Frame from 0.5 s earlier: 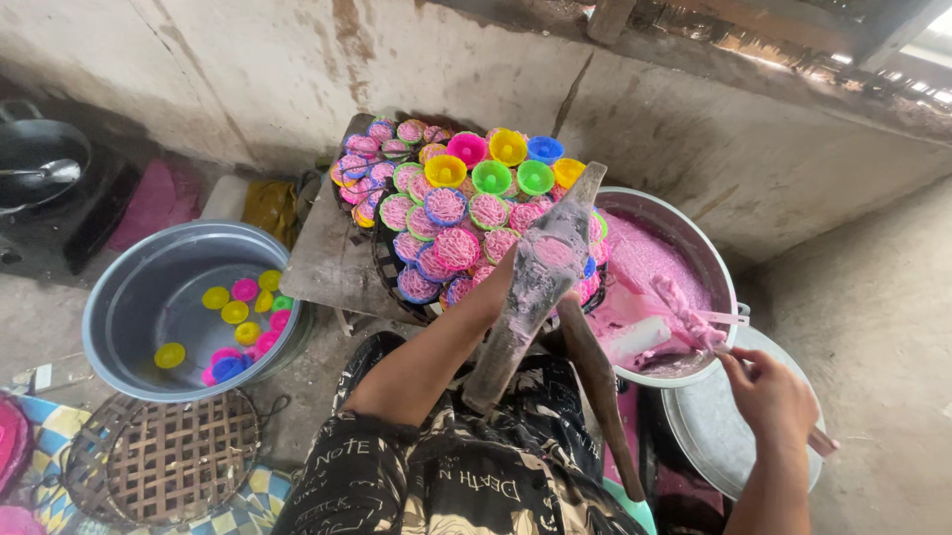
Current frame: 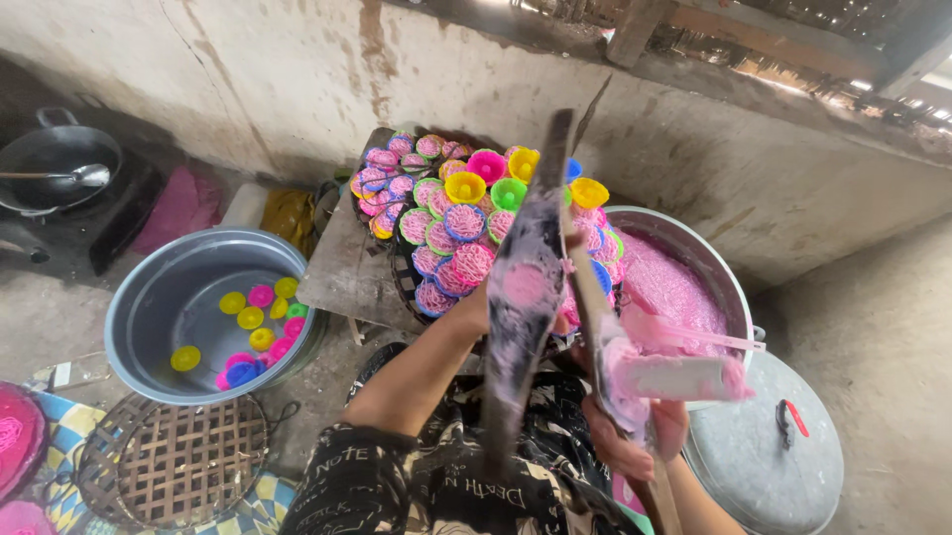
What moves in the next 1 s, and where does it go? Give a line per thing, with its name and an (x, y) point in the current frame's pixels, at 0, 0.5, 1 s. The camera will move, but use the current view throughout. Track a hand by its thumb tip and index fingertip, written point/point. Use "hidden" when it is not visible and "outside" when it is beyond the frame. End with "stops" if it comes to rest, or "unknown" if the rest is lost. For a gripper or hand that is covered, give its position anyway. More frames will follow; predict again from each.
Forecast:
wooden dough press mold with round hole: (525, 285) (535, 319) (549, 279)
wooden press plunger with white cylinder: (632, 377) (625, 307) (659, 288)
left hand: (564, 324)/(570, 263) (545, 338)/(551, 298) (533, 306)/(543, 290)
right hand: (673, 378)/(577, 356) (666, 311)/(605, 298) (618, 351)/(694, 243)

